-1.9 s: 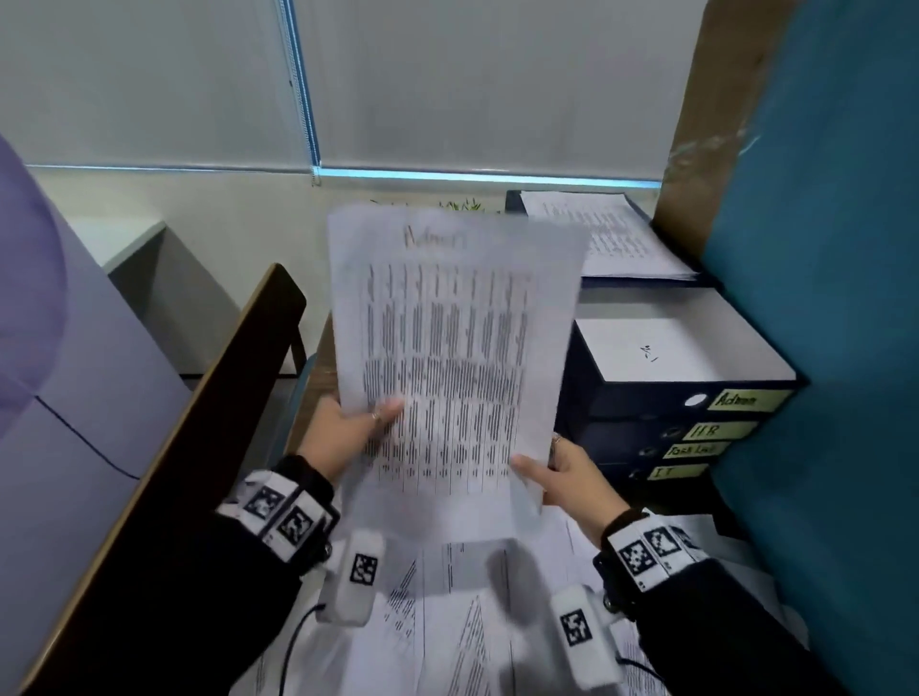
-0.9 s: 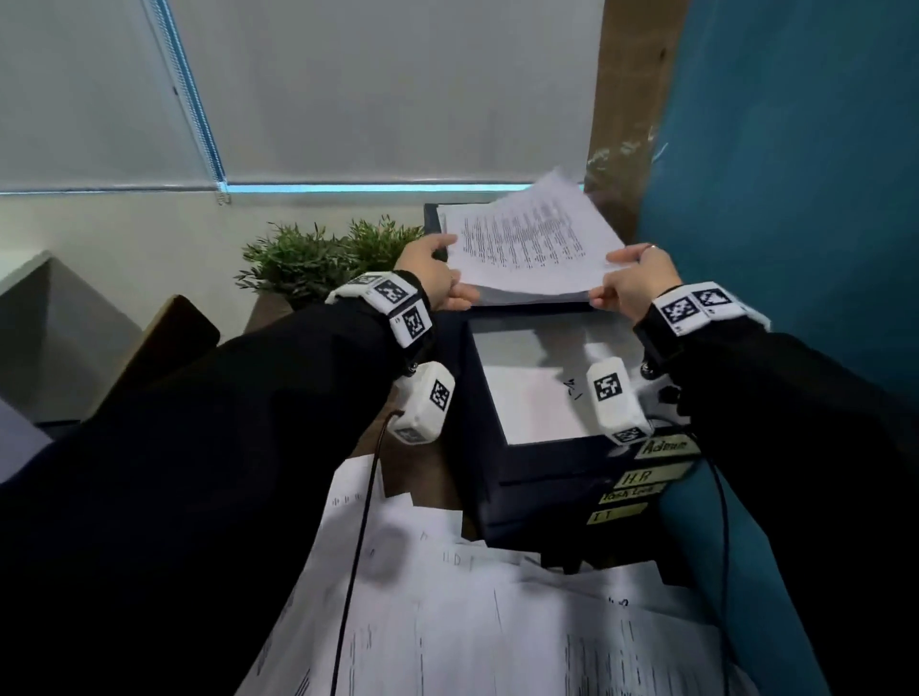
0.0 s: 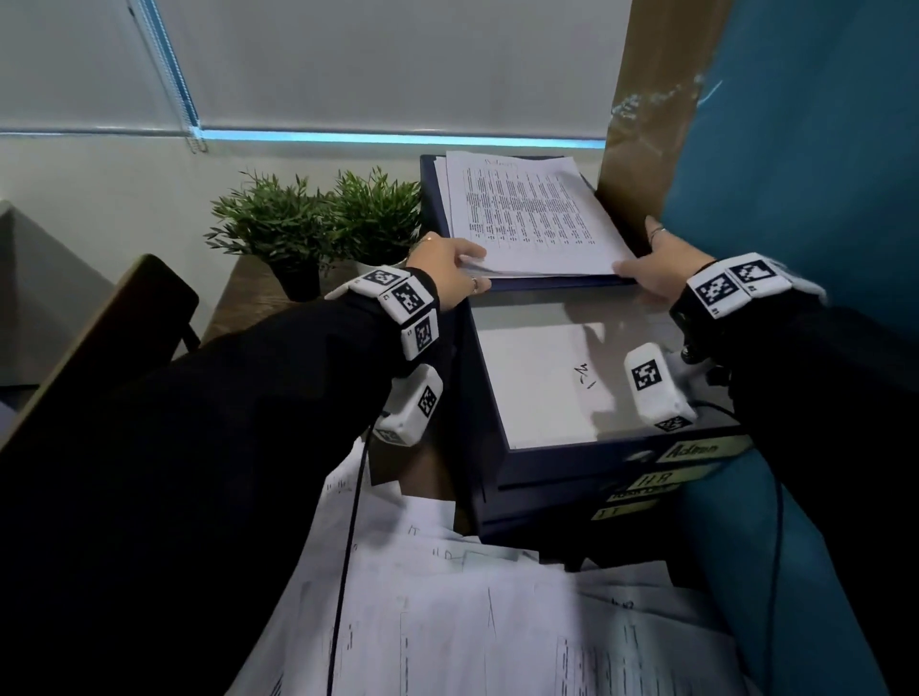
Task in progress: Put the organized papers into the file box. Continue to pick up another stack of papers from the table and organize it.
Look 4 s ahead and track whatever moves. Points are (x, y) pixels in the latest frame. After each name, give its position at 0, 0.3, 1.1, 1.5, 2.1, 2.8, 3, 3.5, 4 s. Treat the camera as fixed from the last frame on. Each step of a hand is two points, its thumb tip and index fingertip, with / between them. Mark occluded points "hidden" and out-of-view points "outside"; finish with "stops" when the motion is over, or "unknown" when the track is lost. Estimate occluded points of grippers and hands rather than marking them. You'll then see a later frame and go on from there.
left hand: (488, 278)/(480, 253) (419, 302)/(421, 273) (419, 691)/(421, 641) outside/(464, 632) (366, 643)/(338, 573) (430, 681)/(435, 668) outside (470, 641)/(482, 617) (499, 686)/(524, 688)
right hand: (617, 263)/(647, 214) (581, 231)/(575, 210) (565, 689)/(588, 643) outside/(704, 672) outside outside outside/(644, 645) (635, 695)/(629, 657) (644, 695)/(651, 681)

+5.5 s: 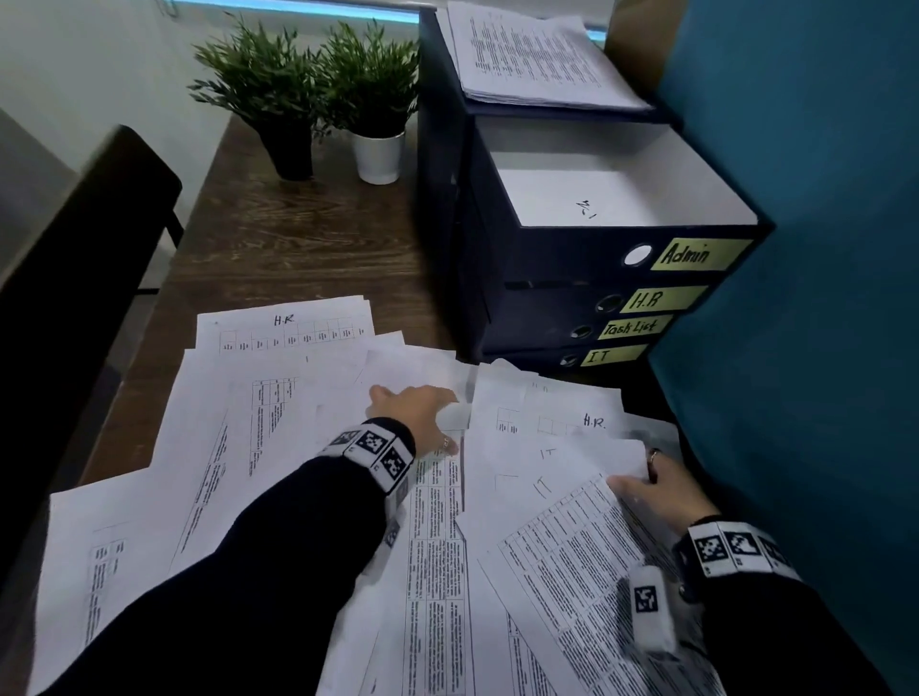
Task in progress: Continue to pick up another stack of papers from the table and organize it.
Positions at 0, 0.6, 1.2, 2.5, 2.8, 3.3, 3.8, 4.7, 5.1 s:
stack of printed papers marked IT: (563, 577) (571, 570) (566, 566) (561, 574) (554, 569) (547, 560) (518, 505) (299, 120) (382, 351)
left hand: (461, 444)/(453, 408) (489, 411)/(505, 423) (471, 445)/(460, 436) (393, 422)/(373, 388) (398, 428)/(400, 426) (445, 480)/(424, 493) (334, 328)/(352, 310) unknown
right hand: (611, 481)/(609, 462) (622, 484)/(622, 462) (615, 488)/(615, 461) (613, 486)/(615, 463) (613, 488)/(613, 461) (611, 490)/(611, 465) (638, 425)/(637, 419) (549, 26)/outside (454, 362)/(466, 329)

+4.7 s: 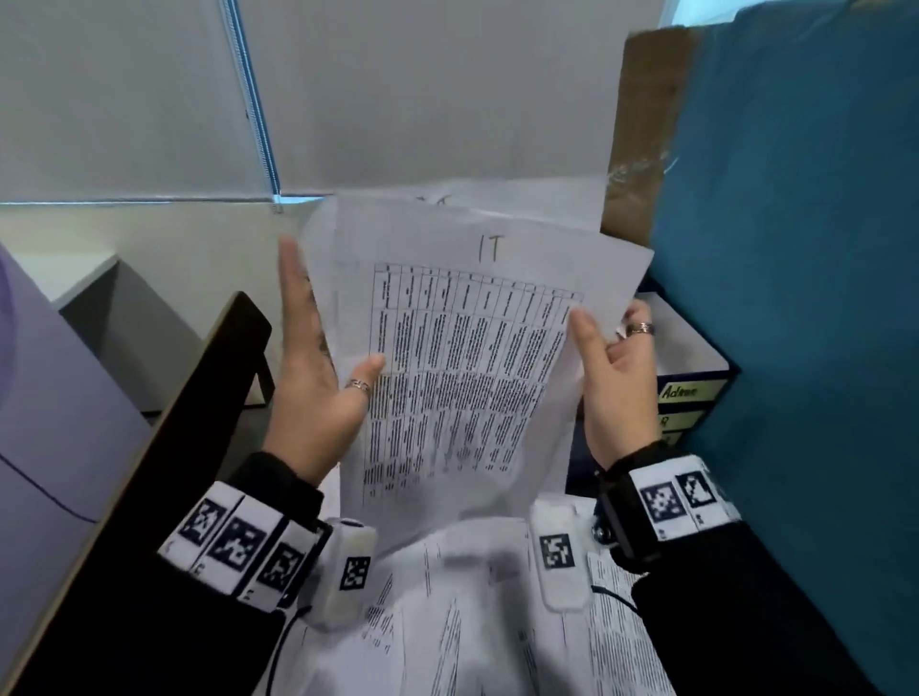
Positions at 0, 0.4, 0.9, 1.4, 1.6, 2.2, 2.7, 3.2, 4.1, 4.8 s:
stack of printed papers marked IT: (457, 366) (474, 476) (482, 453) (451, 377) (413, 370) (399, 352) (401, 362) stops
stack of printed papers marked HR: hidden (664, 554) (664, 554) (664, 554) (664, 554) (664, 554) (664, 554) (664, 554) (664, 554) (649, 649)
left hand: (393, 351)/(281, 224) (452, 501)/(438, 472) (433, 502)/(432, 497) (355, 435)/(361, 438) (376, 446)/(381, 429) (326, 379)/(324, 371) (384, 491)/(366, 439) (381, 493)/(365, 437) (438, 502)/(436, 478) (550, 584)/(515, 525)
right hand: (575, 313)/(593, 297) (524, 483)/(530, 459) (516, 547)/(509, 528) (474, 450)/(464, 450) (420, 443)/(406, 435) (444, 391)/(447, 391) (425, 389)/(418, 381) (410, 379)/(399, 379) (562, 493)/(539, 504) (667, 601)/(716, 577)

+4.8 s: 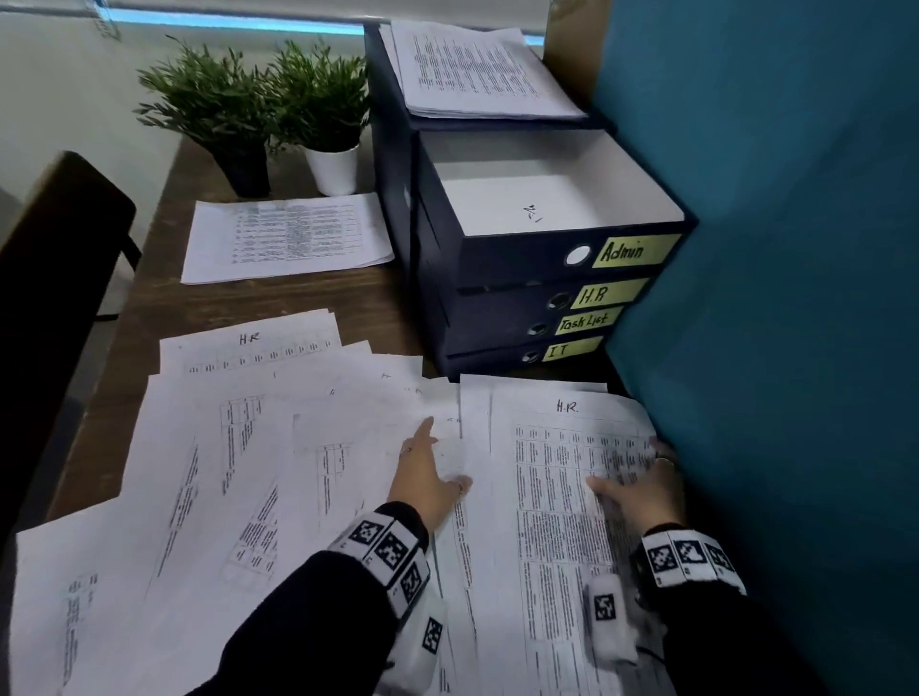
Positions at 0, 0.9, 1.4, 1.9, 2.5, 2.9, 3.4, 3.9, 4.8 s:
stack of printed papers marked HR: (567, 531) (552, 561) (560, 554) (582, 589) (592, 586) (591, 590) (585, 569) (580, 558) (578, 552)
left hand: (464, 480)/(427, 420) (480, 433)/(481, 429) (467, 461)/(466, 451) (425, 465)/(441, 443) (431, 478)/(420, 418) (442, 486)/(439, 454) (388, 433)/(388, 394) (424, 456)/(416, 445) (507, 538)/(481, 539)
right hand: (590, 483)/(642, 456) (624, 497)/(620, 496) (615, 473)/(635, 431) (632, 498)/(631, 492) (635, 496)/(632, 498) (652, 511)/(657, 512) (630, 497)/(635, 489) (630, 468)/(629, 455) (616, 493)/(615, 485)

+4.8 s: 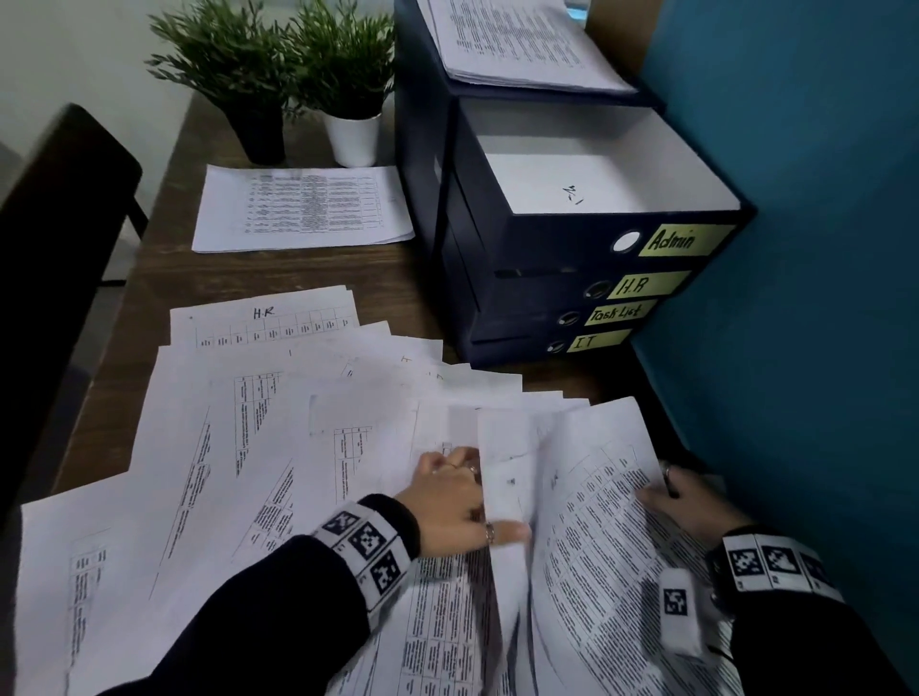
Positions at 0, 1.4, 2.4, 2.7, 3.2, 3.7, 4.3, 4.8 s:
stack of printed papers marked HR: (606, 552) (601, 553) (593, 551) (597, 554) (595, 552) (592, 549) (590, 543) (577, 541)
left hand: (538, 536)/(503, 533) (482, 487)/(481, 450) (458, 455)/(469, 433) (510, 498)/(507, 490) (434, 429)/(432, 398) (380, 408)/(362, 372) (425, 443)/(424, 440) (401, 457)/(389, 399)
right hand: (639, 491)/(637, 483) (642, 483)/(649, 478) (634, 481)/(647, 477) (635, 484)/(645, 477) (639, 483)/(646, 471) (637, 483)/(649, 478) (639, 480)/(647, 468) (631, 476)/(630, 462)

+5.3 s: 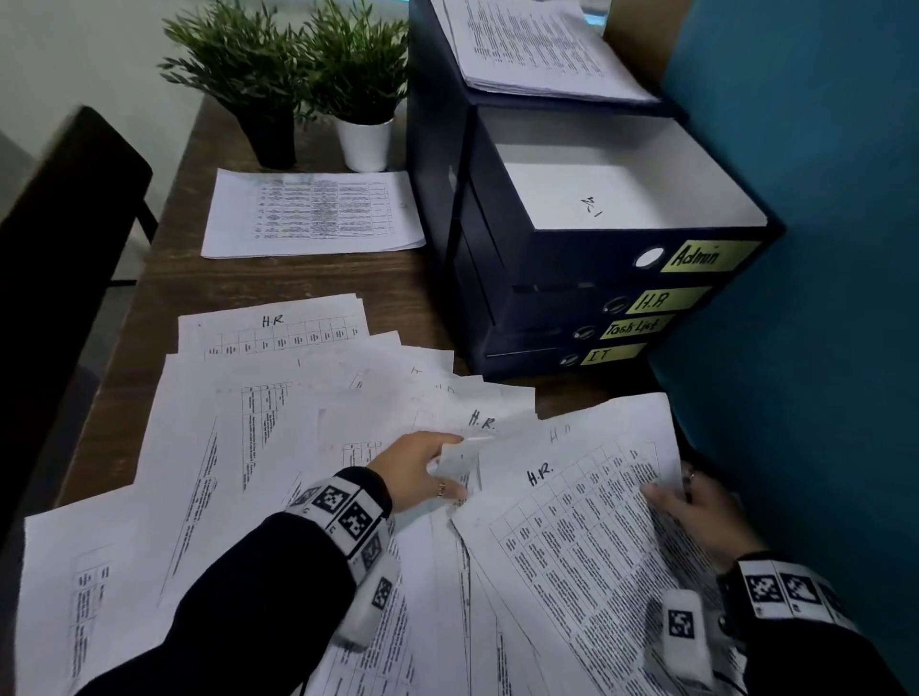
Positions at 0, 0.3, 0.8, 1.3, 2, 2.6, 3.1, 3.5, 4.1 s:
stack of printed papers marked HR: (586, 552) (585, 560) (582, 556) (578, 552) (463, 475) (307, 437) (345, 425) (359, 427) (360, 430)
left hand: (468, 496)/(466, 481) (423, 412)/(437, 423) (430, 432)/(412, 406) (413, 474)/(403, 475) (271, 342)/(296, 348) (217, 428)/(209, 366) (205, 390)/(212, 374) (220, 374)/(205, 363) (218, 363)/(190, 353)
right hand: (644, 487)/(638, 475) (634, 488)/(632, 477) (630, 491)/(626, 472) (630, 492)/(628, 471) (564, 374)/(558, 367) (392, 325)/(388, 316) (403, 374)/(415, 359) (413, 396)/(420, 384) (415, 400)/(418, 386)

